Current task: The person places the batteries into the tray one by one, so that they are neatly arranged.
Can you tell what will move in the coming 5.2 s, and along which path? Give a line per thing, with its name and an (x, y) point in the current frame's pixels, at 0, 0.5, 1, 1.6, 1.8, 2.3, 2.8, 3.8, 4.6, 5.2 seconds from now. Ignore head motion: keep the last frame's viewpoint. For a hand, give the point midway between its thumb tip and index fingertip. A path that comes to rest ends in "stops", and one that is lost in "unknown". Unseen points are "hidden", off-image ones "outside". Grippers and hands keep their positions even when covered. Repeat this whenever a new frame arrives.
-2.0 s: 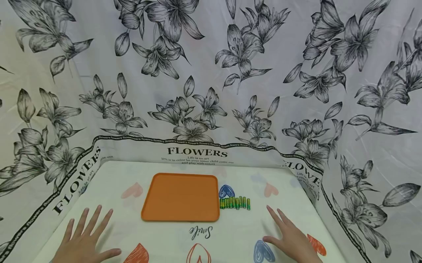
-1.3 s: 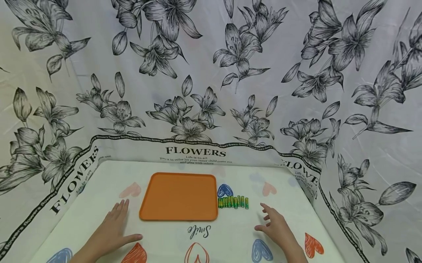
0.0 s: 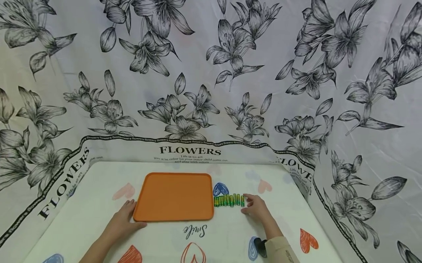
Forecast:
green battery: (243, 201) (242, 203) (243, 198) (230, 192) (224, 192) (209, 192) (193, 195) (169, 197) (161, 204) (162, 203)
right hand: (239, 204) (238, 205) (238, 200) (224, 195) (219, 194) (203, 195) (188, 197) (162, 199) (154, 207) (155, 206)

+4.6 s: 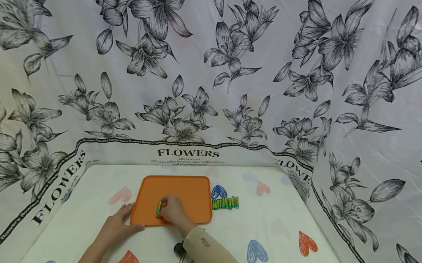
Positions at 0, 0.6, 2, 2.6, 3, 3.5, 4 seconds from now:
right hand: (151, 211) (153, 209) (189, 192) (220, 195) (232, 201) stops

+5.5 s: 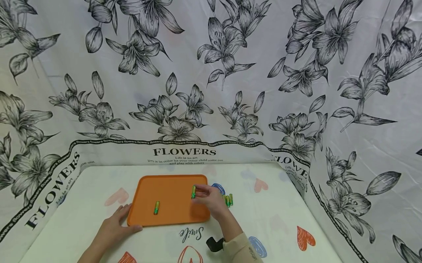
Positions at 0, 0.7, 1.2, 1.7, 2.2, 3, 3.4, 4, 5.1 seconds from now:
green battery: (194, 192) (169, 201) (162, 206) stops
right hand: (187, 194) (163, 203) (156, 209) (153, 210) (155, 209) (174, 199) (190, 195) (217, 196) (226, 204)

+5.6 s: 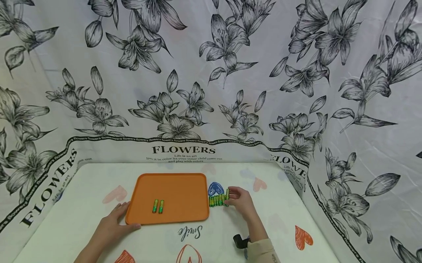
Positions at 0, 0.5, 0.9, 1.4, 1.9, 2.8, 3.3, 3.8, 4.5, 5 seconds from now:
green battery: (228, 194) (200, 195) (180, 200) (167, 205) (162, 207) stops
right hand: (222, 196) (194, 197) (173, 202) (160, 207) (158, 208) (163, 204) (184, 196) (207, 194) (223, 202) (221, 203)

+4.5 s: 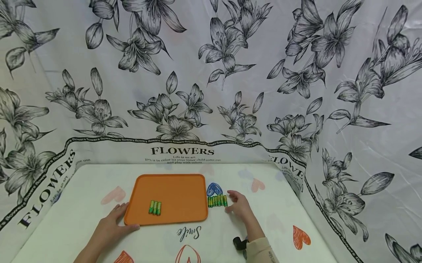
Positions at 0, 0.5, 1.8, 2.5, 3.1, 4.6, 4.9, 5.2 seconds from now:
green battery: (226, 201) (225, 200) (207, 190) (181, 197) (167, 203) (162, 207) stops
right hand: (222, 202) (220, 204) (201, 192) (174, 199) (160, 205) (182, 198) (191, 196) (204, 194)

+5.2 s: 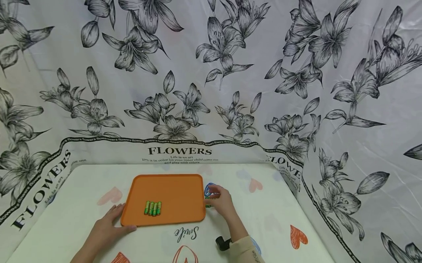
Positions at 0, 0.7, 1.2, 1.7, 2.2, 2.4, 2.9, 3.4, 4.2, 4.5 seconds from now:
green battery: (220, 200) (220, 200) (220, 200) (221, 200) (216, 195) (212, 194) (192, 196) (175, 201) (163, 207) (161, 207)
right hand: (202, 194) (215, 200) (215, 202) (216, 204) (211, 198) (207, 196) (186, 198) (168, 204) (155, 210) (155, 210)

